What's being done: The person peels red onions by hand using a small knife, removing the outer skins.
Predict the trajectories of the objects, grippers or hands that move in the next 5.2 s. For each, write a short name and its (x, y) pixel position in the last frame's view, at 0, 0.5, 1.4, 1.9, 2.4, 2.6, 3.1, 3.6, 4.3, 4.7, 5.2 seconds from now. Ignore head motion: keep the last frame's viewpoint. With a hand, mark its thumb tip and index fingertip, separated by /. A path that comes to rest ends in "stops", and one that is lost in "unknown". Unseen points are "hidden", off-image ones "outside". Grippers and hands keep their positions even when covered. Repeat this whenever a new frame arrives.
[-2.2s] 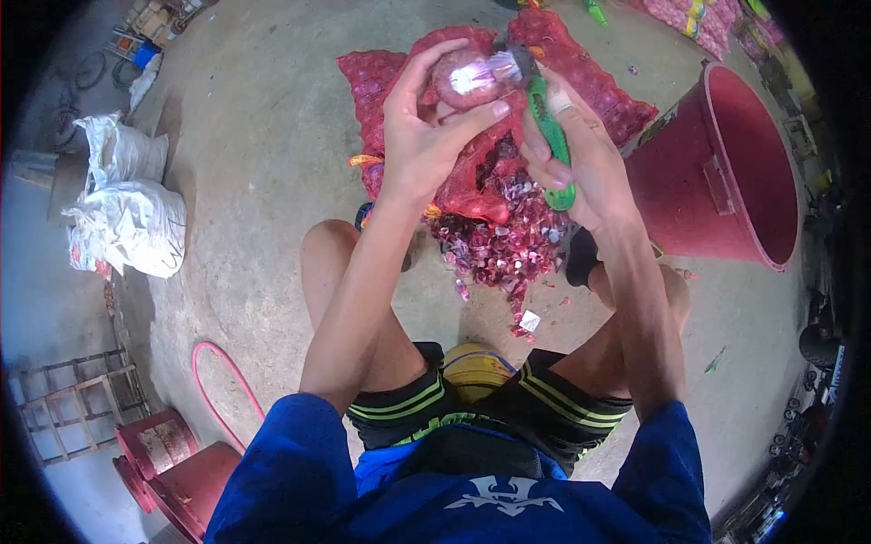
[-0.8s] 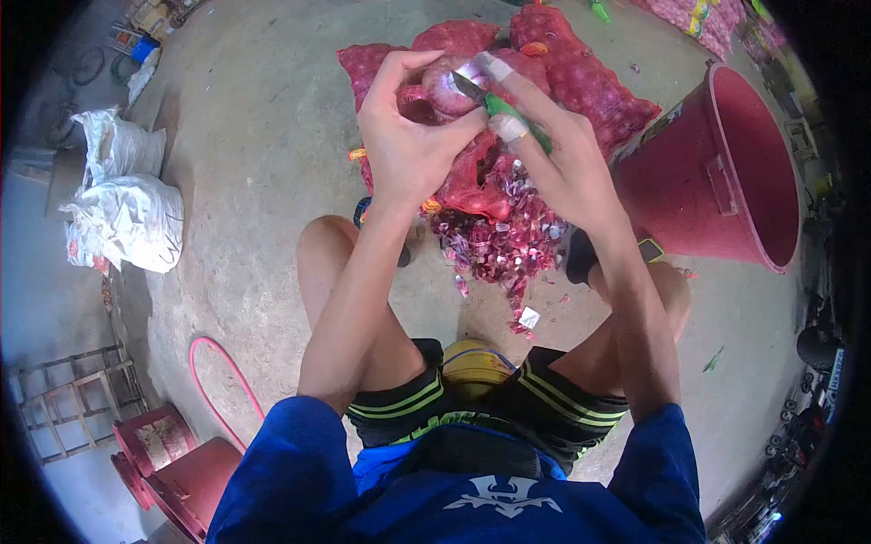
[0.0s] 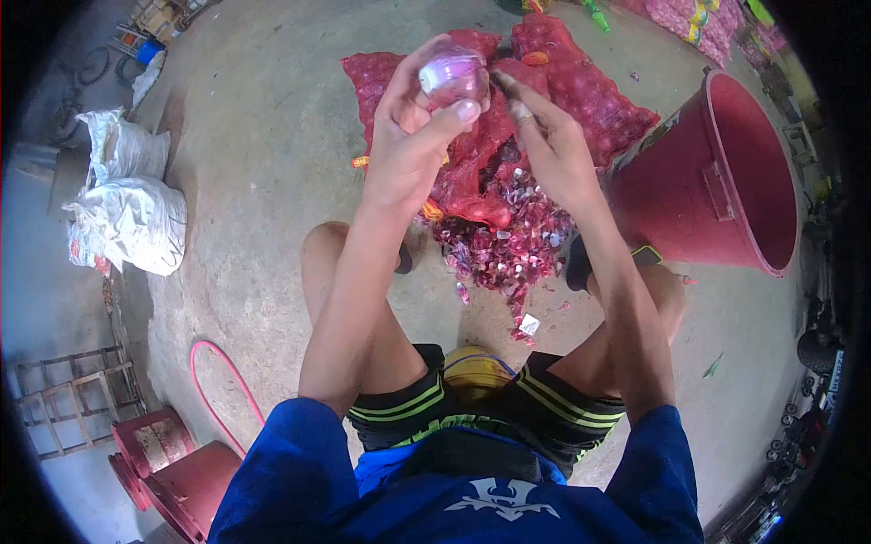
green-handled knife: (505, 91) (503, 115) (499, 110) (536, 114) (522, 129) (516, 123) (534, 120) (511, 114) (508, 128) (510, 119) (514, 121)
red onion: (453, 79) (442, 78) (458, 83) (475, 100) (475, 100) (469, 91) (449, 95) (464, 115) (461, 101) (466, 111) (473, 107)
left hand: (474, 106)/(441, 42) (463, 103)/(431, 54) (470, 103)/(453, 64) (470, 121)/(467, 84) (484, 126)/(464, 78) (487, 120)/(461, 67) (458, 114)/(446, 71) (461, 117)/(464, 95) (462, 116)/(458, 77) (457, 111)/(460, 93) (478, 121)/(469, 87)
right hand: (514, 109)/(502, 83) (519, 132)/(504, 87) (505, 128)/(517, 62) (541, 123)/(547, 94) (530, 139)/(512, 68) (530, 138)/(514, 77) (543, 135)/(526, 92) (517, 121)/(496, 76) (518, 148)/(503, 81) (514, 135)/(494, 85) (518, 143)/(502, 80)

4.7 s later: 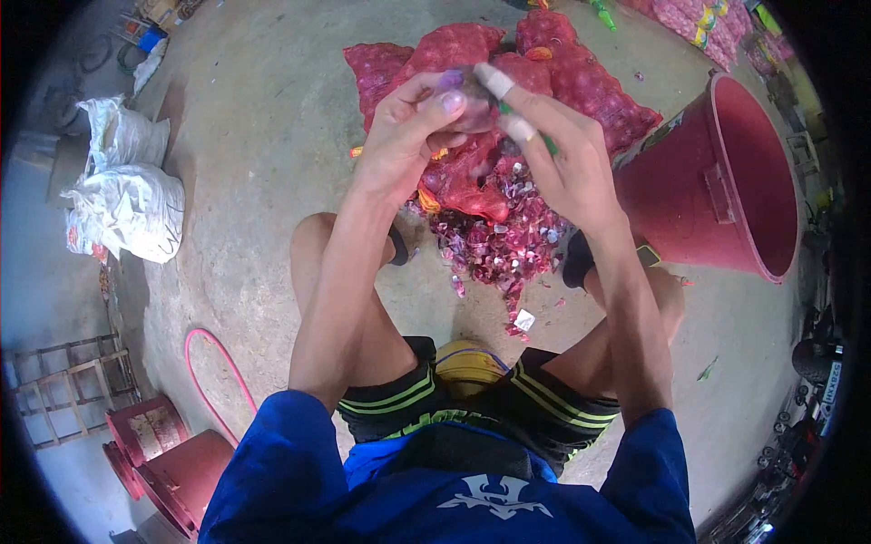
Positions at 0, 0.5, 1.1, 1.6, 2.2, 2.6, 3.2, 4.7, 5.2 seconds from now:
green-handled knife: (508, 110) (512, 112) (516, 114) (529, 99) (535, 93) (525, 99) (532, 118) (558, 123) (525, 88)
red onion: (464, 101) (470, 97) (472, 94) (474, 90) (473, 96) (445, 82) (457, 87) (476, 80) (483, 84)
left hand: (454, 100)/(458, 83) (475, 111)/(468, 77) (484, 111)/(467, 72) (480, 110)/(472, 70) (464, 99)/(477, 80) (419, 83)/(449, 57) (446, 79)/(460, 63) (469, 96)/(468, 62) (473, 102)/(473, 69)
right hand: (511, 127)/(493, 75) (516, 134)/(500, 70) (519, 134)/(499, 76) (539, 112)/(524, 58) (539, 112)/(517, 66) (535, 118)/(524, 83) (523, 129)/(522, 61) (547, 104)/(536, 59) (525, 104)/(516, 66)

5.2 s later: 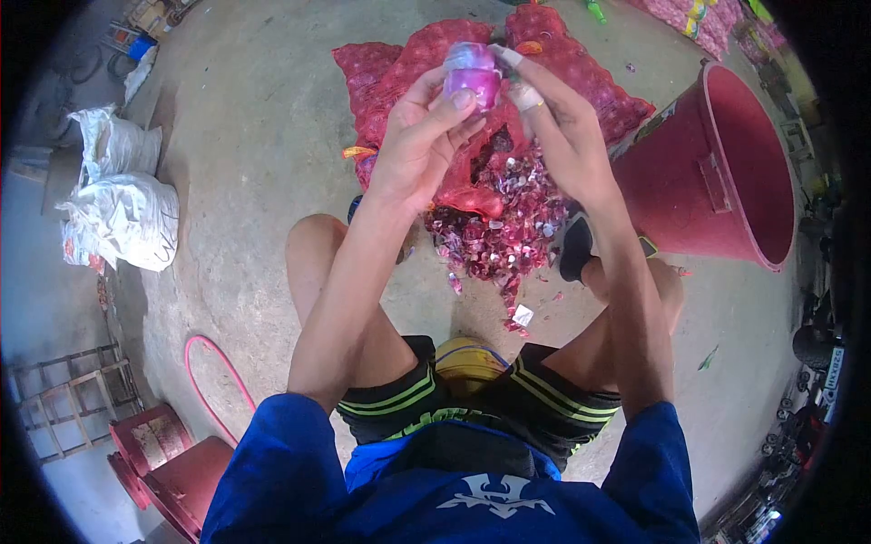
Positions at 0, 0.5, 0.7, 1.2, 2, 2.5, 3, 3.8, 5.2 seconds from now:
green-handled knife: (514, 82) (515, 109) (536, 109) (568, 111) (517, 119) (508, 108) (503, 111) (516, 93) (513, 84)
red onion: (471, 79) (463, 89) (472, 86) (475, 98) (449, 97) (446, 94) (459, 102) (469, 81) (472, 84)
left hand: (462, 97)/(460, 64) (476, 110)/(461, 56) (477, 117)/(463, 61) (490, 119)/(480, 62) (480, 114)/(452, 65) (477, 108)/(443, 62) (490, 120)/(460, 71) (463, 86)/(455, 62) (494, 111)/(456, 54)
right hand: (515, 97)/(505, 59) (525, 124)/(502, 61) (529, 96)/(506, 57) (564, 80)/(557, 58) (520, 128)/(515, 112) (509, 123)/(510, 112) (508, 124)/(494, 79) (520, 106)/(510, 62) (514, 105)/(501, 62)

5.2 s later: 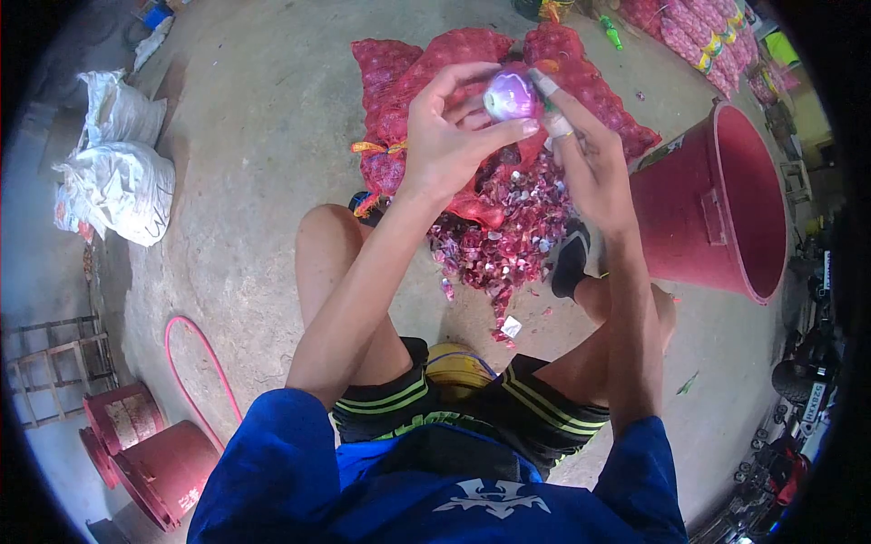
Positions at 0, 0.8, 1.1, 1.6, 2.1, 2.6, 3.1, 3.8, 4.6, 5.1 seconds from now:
green-handled knife: (548, 105) (543, 117) (537, 112) (565, 97) (563, 108) (560, 123) hidden hidden hidden (550, 102)
left hand: (528, 127)/(498, 67) (526, 123)/(490, 66) (524, 120)/(488, 66) (498, 88)/(516, 65) (508, 90)/(514, 70) (522, 119)/(498, 70) (538, 134)/(524, 76) (480, 78)/(498, 67) (512, 108)/(516, 72) (531, 130)/(507, 60)
right hand: (546, 125)/(539, 81) (549, 127)/(535, 88) (542, 130)/(534, 88) (565, 110)/(555, 85) (571, 97)/(563, 77) (569, 141)/(555, 83) (564, 120)/(552, 81) (572, 136)/(581, 106) (577, 120)/(563, 80) (552, 121)/(542, 75)

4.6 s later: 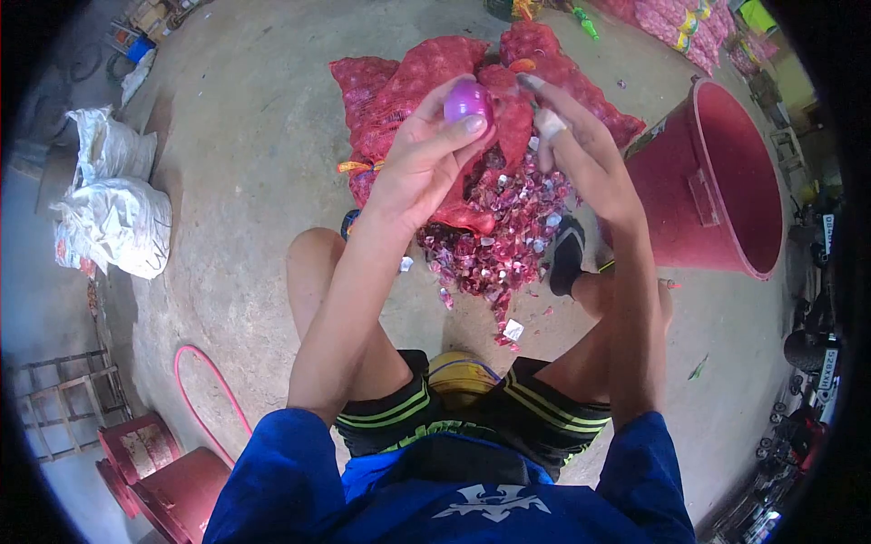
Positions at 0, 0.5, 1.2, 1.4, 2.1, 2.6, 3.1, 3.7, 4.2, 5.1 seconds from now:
green-handled knife: hidden (514, 105) (526, 108) (509, 125) (509, 120) (575, 150) (611, 169) (605, 171) (600, 181) (563, 100)
red onion: (468, 107) (475, 104) (468, 97) (463, 96) (468, 104) (625, 165) hidden hidden hidden hidden
left hand: (473, 117)/(477, 80) (495, 136)/(465, 69) (491, 129)/(453, 65) (490, 129)/(450, 66) (495, 137)/(457, 74) (634, 212)/(646, 126) (556, 212)/(558, 200) (491, 182)/(482, 173) (472, 195)/(467, 186) (470, 79)/(482, 68)
right hand: (542, 120)/(525, 81) (518, 124)/(503, 79) (527, 119)/(515, 71) (517, 144)/(508, 80) (516, 139)/(499, 85) (536, 154)/(541, 132) (608, 180)/(606, 155) (601, 177)/(596, 151) (605, 192)/(594, 158) (574, 119)/(560, 89)

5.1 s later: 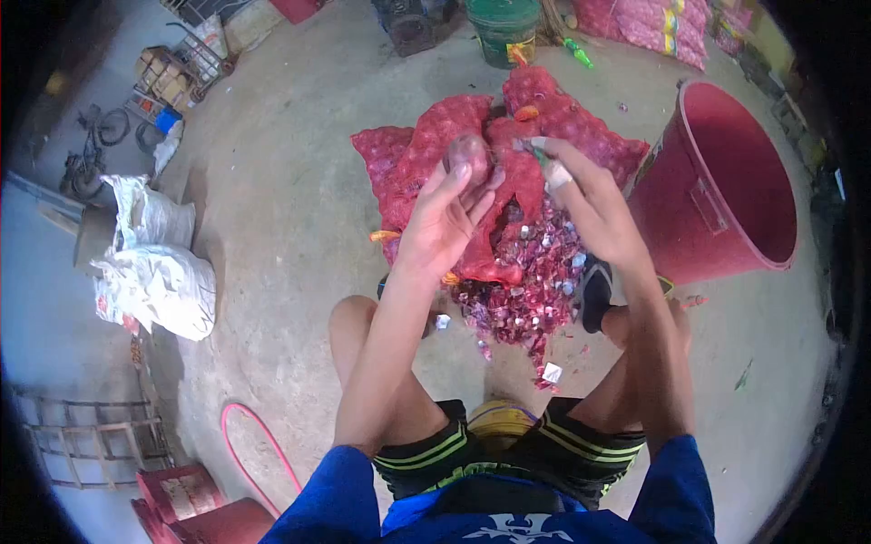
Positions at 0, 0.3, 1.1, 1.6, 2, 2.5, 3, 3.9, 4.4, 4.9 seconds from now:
green-handled knife: (540, 156) (515, 179) (511, 176) (513, 170) (502, 180) (498, 178) (496, 166) (501, 166) (529, 165) (520, 171)
red onion: (470, 160) (477, 162) (477, 154) (470, 156) (465, 159) (466, 156) (461, 160) (464, 169) (457, 157) (447, 162)
left hand: (457, 157)/(469, 141) (476, 181)/(469, 137) (483, 182)/(457, 131) (481, 185)/(451, 133) (475, 188)/(443, 138) (479, 188)/(447, 136) (474, 190)/(441, 140) (473, 203)/(447, 144) (449, 167)/(438, 124) (479, 181)/(447, 129)
right hand: (552, 173)/(537, 147) (522, 196)/(518, 173) (507, 190)/(510, 161) (520, 179)/(523, 138) (498, 193)/(501, 130) (511, 186)/(507, 126) (496, 182)/(502, 123) (509, 182)/(490, 135) (529, 150)/(506, 119) (531, 174)/(513, 160)

